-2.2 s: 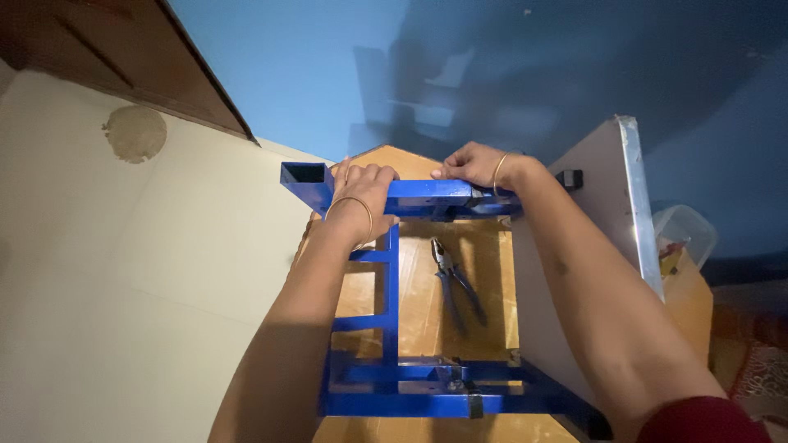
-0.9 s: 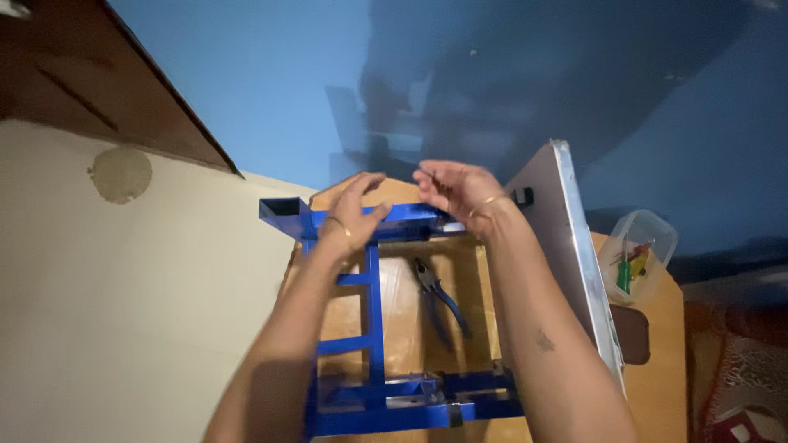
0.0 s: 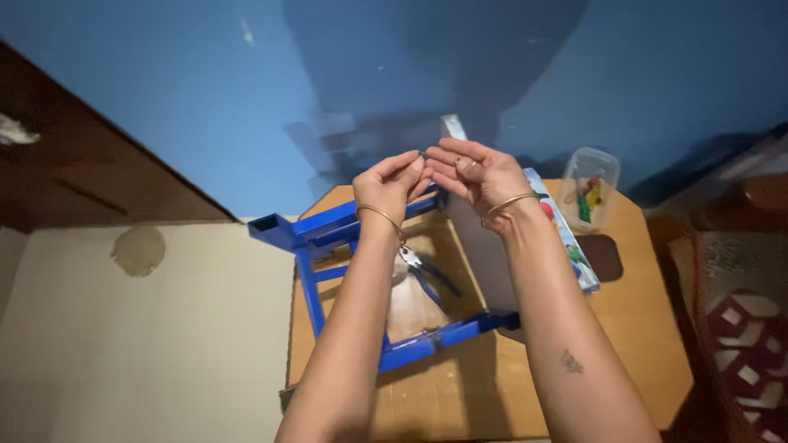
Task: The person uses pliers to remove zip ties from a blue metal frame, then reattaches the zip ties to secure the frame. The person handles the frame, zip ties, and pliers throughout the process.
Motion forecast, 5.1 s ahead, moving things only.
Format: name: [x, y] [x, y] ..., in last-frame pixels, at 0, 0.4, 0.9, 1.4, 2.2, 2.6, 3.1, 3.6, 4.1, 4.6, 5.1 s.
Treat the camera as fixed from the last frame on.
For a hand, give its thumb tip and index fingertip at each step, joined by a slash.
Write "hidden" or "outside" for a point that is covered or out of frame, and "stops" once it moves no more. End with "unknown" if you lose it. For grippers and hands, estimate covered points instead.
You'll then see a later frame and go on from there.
dark brown plastic lid: [600, 258] [600, 258] [600, 258] [600, 258] [600, 258] [604, 261] [610, 265] [619, 294] [628, 292] [627, 289] [616, 285]
small metal bolt: [425, 155] [591, 182] [667, 213] hidden hidden hidden hidden hidden hidden hidden hidden
left hand: [416, 163]/[417, 154] [584, 188]/[582, 180] [656, 225]/[653, 218] [601, 260]/[600, 258] [592, 290]/[590, 282] [584, 299]/[582, 287] [582, 296]/[581, 287] [579, 299]/[581, 284] [580, 298]/[580, 287] [577, 293]/[576, 287] [576, 292]/[574, 286]
right hand: [458, 161]/[445, 144] [625, 190]/[615, 177] [705, 236]/[691, 224] [641, 265]/[631, 258] [605, 280]/[602, 276] [609, 289]/[605, 285] [620, 293]/[615, 284] [629, 332]/[641, 323] [612, 294]/[610, 298] [646, 294]/[640, 294] [637, 312]/[636, 311]

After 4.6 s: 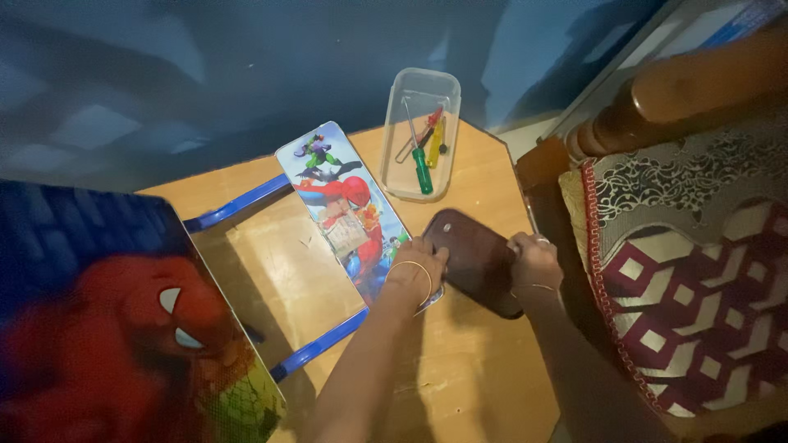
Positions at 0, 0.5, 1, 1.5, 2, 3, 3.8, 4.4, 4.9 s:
left hand: [435, 268]/[436, 257] [434, 267]/[434, 256] [432, 229]/[436, 228] [439, 227]/[436, 220] [434, 227]/[439, 222] [365, 346]/[355, 305] outside outside outside
right hand: [518, 245]/[512, 246] [516, 265]/[515, 264] [466, 230]/[464, 225] [461, 227]/[466, 222] [456, 236]/[457, 223] [401, 265]/[405, 243] outside outside [186, 321]/[211, 305]

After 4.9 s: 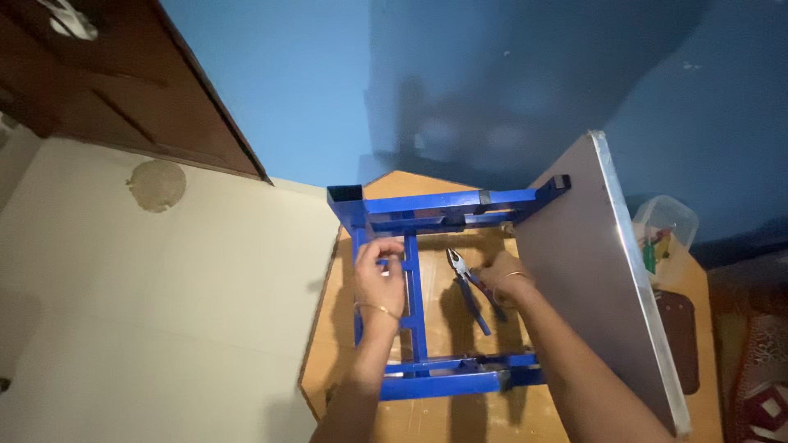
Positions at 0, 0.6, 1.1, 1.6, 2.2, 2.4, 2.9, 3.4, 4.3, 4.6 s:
blue metal child's chair with Spider-Man seat: [517, 289] [517, 289] [517, 289] [533, 288] [517, 293] [512, 285] [512, 269] [514, 255] [497, 265] [485, 268]
blue-handled pliers: [468, 282] [460, 273] [462, 287] [508, 289] [555, 285] [571, 308] [569, 315] [548, 213] [443, 199] [414, 220]
left hand: [394, 257]/[399, 249] [381, 260]/[384, 252] [371, 263]/[376, 253] [381, 203]/[375, 171] [480, 210]/[451, 198] [474, 210]/[441, 201] [449, 224]/[438, 210] [525, 209]/[509, 222] [435, 204]/[428, 201] [402, 244]/[395, 227]
right hand: [475, 270]/[484, 269] [461, 302]/[470, 291] [453, 286]/[453, 299] [499, 306]/[481, 308] [528, 321]/[520, 324] [541, 351]/[536, 352] [543, 358]/[544, 359] [501, 260]/[509, 253] [563, 209]/[571, 195] [529, 198]/[527, 190]

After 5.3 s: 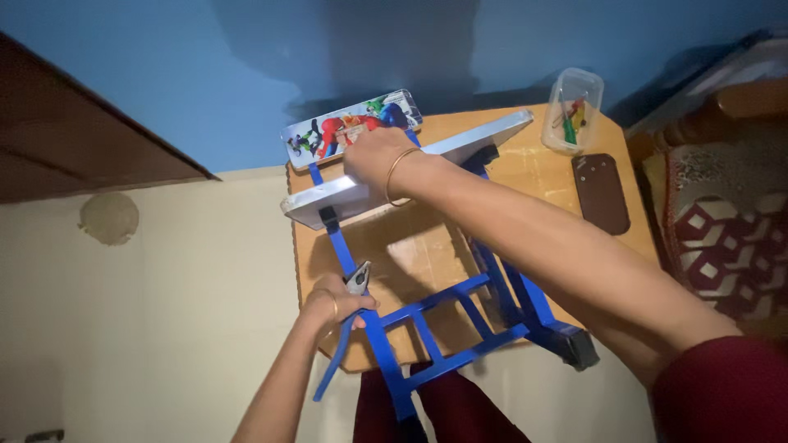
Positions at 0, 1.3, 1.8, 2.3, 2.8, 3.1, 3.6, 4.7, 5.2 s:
blue metal child's chair with Spider-Man seat: [419, 240] [438, 251] [432, 256] [417, 247] [401, 250] [401, 235] [394, 220] [388, 219] [379, 222]
blue-handled pliers: [347, 314] [372, 159] [381, 165] [331, 180] [306, 239] [303, 238] [313, 218] [420, 161] [442, 224]
left hand: [377, 304]/[364, 306] [415, 197]/[422, 156] [427, 201]/[419, 169] [397, 211]/[378, 180] [388, 225]/[365, 205] [377, 213]/[348, 204] [378, 191]/[344, 186] [457, 93]/[433, 129] [431, 165]/[441, 192]
right hand: [365, 175]/[366, 174] [475, 181]/[541, 141] [481, 205]/[495, 209] [459, 181]/[480, 183] [409, 169]/[431, 169] [392, 156]/[407, 148] [385, 144]/[402, 129] [485, 127]/[476, 133] [463, 209]/[441, 231]

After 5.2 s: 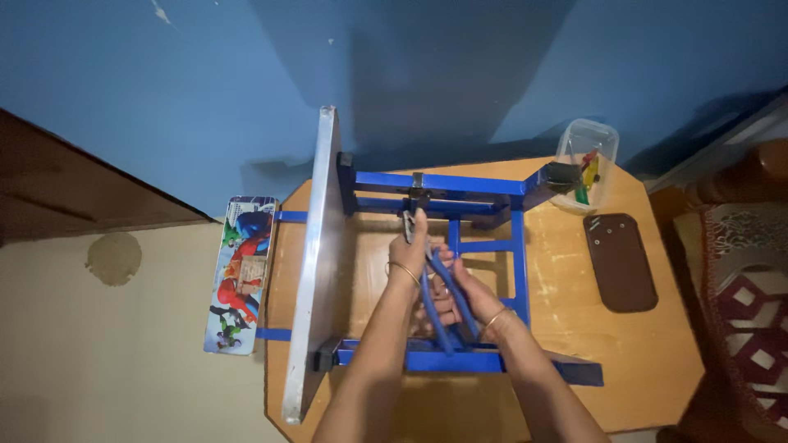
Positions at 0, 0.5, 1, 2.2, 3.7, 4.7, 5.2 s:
blue-handled pliers: [431, 273] [443, 258] [434, 243] [431, 236] [431, 248] [428, 246] [426, 253]
left hand: [421, 213]/[433, 239] [443, 247]/[430, 234] [436, 245]/[433, 245] [425, 235]/[432, 245] [434, 232]/[443, 241] [462, 245]/[443, 256] [438, 233]/[441, 251]
right hand: [451, 260]/[429, 281] [445, 260]/[433, 262] [444, 251]/[432, 251] [436, 251]/[413, 261] [450, 262]/[440, 261] [427, 275]/[412, 290] [411, 290]/[432, 253]

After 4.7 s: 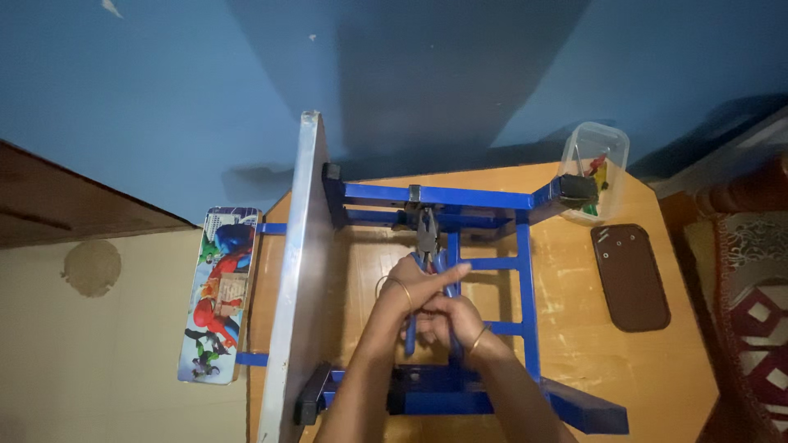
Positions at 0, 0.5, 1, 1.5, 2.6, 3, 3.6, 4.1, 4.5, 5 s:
blue-handled pliers: [428, 268] [426, 275] [434, 262] [435, 264] [439, 266] [438, 262] [433, 257] [438, 266] [439, 255] [438, 257]
left hand: [464, 271]/[444, 280] [440, 254]/[442, 272] [441, 242]/[447, 260] [451, 261]/[448, 270] [451, 250]/[449, 257] [456, 248]/[449, 251] [454, 242]/[449, 251] [449, 233]/[456, 249] [462, 258]/[444, 247] [438, 232]/[452, 248]
right hand: [426, 298]/[409, 313] [409, 317]/[432, 273] [413, 314]/[459, 278] [441, 311]/[428, 294] [443, 309]/[424, 311] [432, 314]/[460, 303] [418, 302]/[446, 293] [458, 295]/[420, 304] [435, 298]/[444, 293] [458, 270]/[426, 295]

